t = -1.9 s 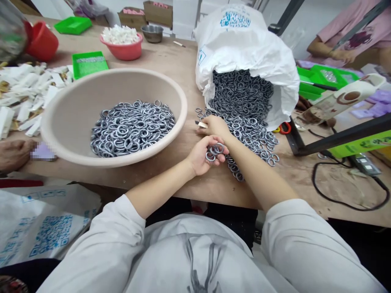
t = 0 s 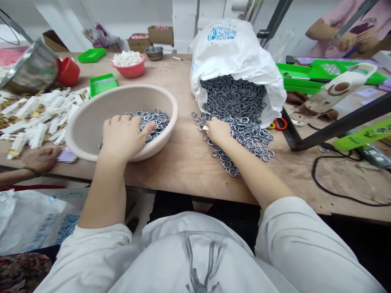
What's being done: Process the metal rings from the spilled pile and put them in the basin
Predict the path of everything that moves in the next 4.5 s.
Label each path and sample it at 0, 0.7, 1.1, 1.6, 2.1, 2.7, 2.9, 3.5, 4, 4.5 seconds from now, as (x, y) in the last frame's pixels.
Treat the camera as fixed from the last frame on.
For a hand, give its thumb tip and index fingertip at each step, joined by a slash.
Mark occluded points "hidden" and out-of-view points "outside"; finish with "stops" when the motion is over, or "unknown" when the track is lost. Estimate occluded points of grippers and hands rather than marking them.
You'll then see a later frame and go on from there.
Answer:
small knife with pale wrapped handle: (205, 128) (227, 155) (212, 165) (214, 137) (239, 147) (234, 166) (229, 161) (223, 161) (213, 140) (214, 162)
metal ring: hidden (213, 159) (210, 158) (202, 168) hidden hidden hidden hidden hidden hidden
metal ring: hidden hidden hidden hidden (225, 140) (218, 164) (216, 169) (217, 181) (196, 169) hidden
left hand: (153, 123)/(147, 124) (215, 151)/(209, 166) (212, 147)/(207, 164) (205, 161)/(206, 170) (205, 180)/(213, 176) (222, 163)/(216, 174) (222, 167)/(215, 178) (219, 177)/(209, 187) (198, 172)/(203, 166) (204, 153)/(204, 160)
right hand: (207, 128)/(207, 129) (216, 155)/(216, 155) (206, 168)/(211, 176) (207, 141)/(212, 140) (224, 138)/(223, 144) (221, 164)/(219, 163) (220, 161)/(217, 164) (219, 165)/(221, 174) (209, 145)/(212, 145) (202, 162)/(208, 163)

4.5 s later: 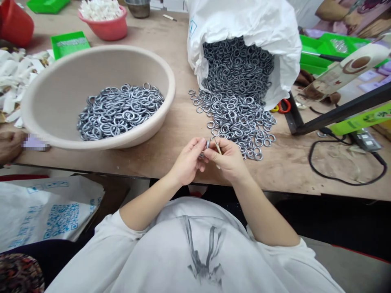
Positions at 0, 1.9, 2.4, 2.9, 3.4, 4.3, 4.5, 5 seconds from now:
small knife with pale wrapped handle: (218, 147) (210, 126) (226, 150) (223, 146) (223, 147) (223, 150) (217, 153) (209, 160)
metal ring: hidden hidden (214, 144) (210, 149) (211, 159) hidden hidden hidden
left hand: (207, 138)/(206, 145) (125, 100)/(123, 103) (216, 147)/(208, 155) (214, 142)/(207, 160) (214, 151)/(204, 169) (208, 145)/(208, 160) stops
right hand: (205, 148)/(211, 149) (210, 127)/(213, 128) (219, 140)/(216, 151) (220, 149)/(214, 154) unknown

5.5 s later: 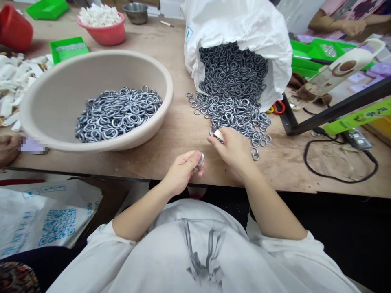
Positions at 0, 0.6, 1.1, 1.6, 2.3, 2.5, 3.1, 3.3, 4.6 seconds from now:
small knife with pale wrapped handle: (218, 135) (215, 153) (211, 159) (217, 136) (217, 147) (218, 149) (214, 157) (214, 156) (222, 139)
metal ring: hidden (203, 150) (207, 153) (197, 158) hidden hidden hidden hidden hidden
metal ring: hidden hidden hidden hidden (207, 153) (207, 155) (203, 157) (198, 157) hidden
left hand: (204, 152)/(201, 167) (206, 145)/(204, 158) (208, 149)/(203, 162) (200, 154)/(204, 157) (207, 147)/(203, 158) (209, 151)/(205, 161) (206, 151)/(209, 160) (202, 147)/(202, 161) (136, 102)/(132, 104)
right hand: (209, 137)/(215, 141) (204, 152)/(207, 154) (207, 164)/(215, 173) (216, 138)/(218, 138) (209, 147)/(209, 153) (206, 150)/(209, 154) (202, 157)/(198, 152) (202, 158)/(202, 159) (219, 140)/(222, 140)

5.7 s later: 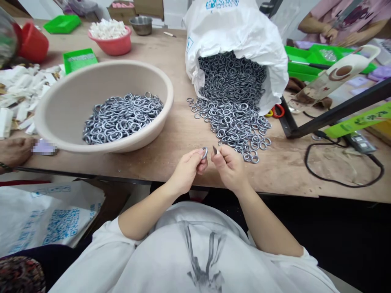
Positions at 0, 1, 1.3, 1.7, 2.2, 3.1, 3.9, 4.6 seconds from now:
small knife with pale wrapped handle: (216, 151) (225, 129) (215, 149) (220, 154) (208, 165) (221, 124) (221, 140) (217, 153)
metal ring: (205, 153) (192, 158) hidden hidden hidden hidden hidden hidden
metal ring: hidden hidden (207, 153) (209, 157) (206, 157) (184, 157) hidden hidden
metal ring: hidden hidden hidden hidden hidden hidden (213, 140) (208, 151)
left hand: (208, 149)/(203, 163) (197, 153)/(201, 154) (209, 147)/(208, 159) (211, 150)/(208, 165) (208, 149)/(202, 166) (192, 143)/(193, 153) (203, 145)/(204, 147) (209, 144)/(204, 154)
right hand: (211, 153)/(216, 166) (222, 131)/(224, 132) (205, 149)/(208, 150) (218, 157)/(209, 155) (206, 165)/(208, 174) (214, 127)/(216, 132) (214, 140)/(213, 144) (207, 150)/(208, 146)

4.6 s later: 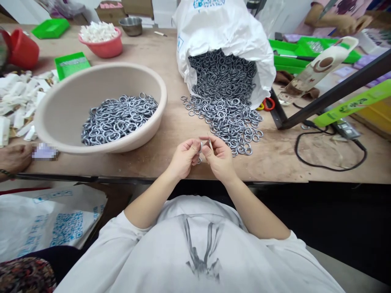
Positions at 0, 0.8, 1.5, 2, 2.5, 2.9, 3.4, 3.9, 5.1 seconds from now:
small knife with pale wrapped handle: (211, 146) (210, 145) (210, 145) (205, 151) (208, 141) (214, 147) (206, 153) (219, 139) (205, 147)
metal ring: (197, 160) (197, 160) (200, 152) (200, 143) (187, 152) hidden hidden hidden hidden
metal ring: (202, 146) (180, 133) hidden hidden hidden hidden hidden hidden hidden
left hand: (202, 138)/(200, 149) (183, 126)/(181, 139) (206, 146)/(200, 158) (205, 138)/(199, 150) (192, 146)/(195, 143) (206, 142)/(202, 152) (204, 143)/(198, 154) (134, 115)/(141, 104) (206, 133)/(198, 150)
right hand: (201, 144)/(202, 141) (196, 148)/(198, 145) (201, 145)/(198, 146) (199, 154)/(208, 161) (209, 144)/(211, 143) (203, 146)/(205, 145) (203, 157)/(208, 166) (214, 142)/(218, 139) (203, 150)/(209, 159)

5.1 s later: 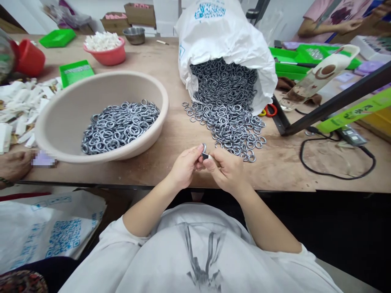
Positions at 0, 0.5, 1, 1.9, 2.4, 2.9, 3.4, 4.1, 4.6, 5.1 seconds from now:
small knife with pale wrapped handle: (208, 156) (213, 140) (216, 130) (215, 153) (209, 151) (207, 148) (220, 121) (217, 139) (221, 146) (217, 155)
metal ring: (203, 148) (217, 175) hidden hidden hidden hidden hidden hidden hidden hidden
metal ring: hidden hidden hidden (207, 149) (200, 147) (204, 158) hidden hidden hidden hidden
metal ring: hidden hidden hidden hidden hidden hidden hidden (205, 143) (206, 149) (198, 153)
left hand: (208, 142)/(200, 159) (216, 162)/(204, 182) (146, 129)/(147, 116) (211, 146)/(205, 157) (204, 142)/(198, 158) (212, 157)/(200, 172) (129, 122)/(130, 108) (205, 137)/(208, 152) (214, 153)/(208, 155) (208, 155)/(199, 160)
right hand: (205, 159)/(211, 168) (219, 142)/(221, 155) (213, 132)/(217, 131) (204, 152)/(206, 146) (206, 151)/(203, 155) (209, 144)/(212, 156) (216, 124)/(221, 123) (208, 138)/(206, 145) (208, 144)/(206, 142) (205, 153)/(197, 152)

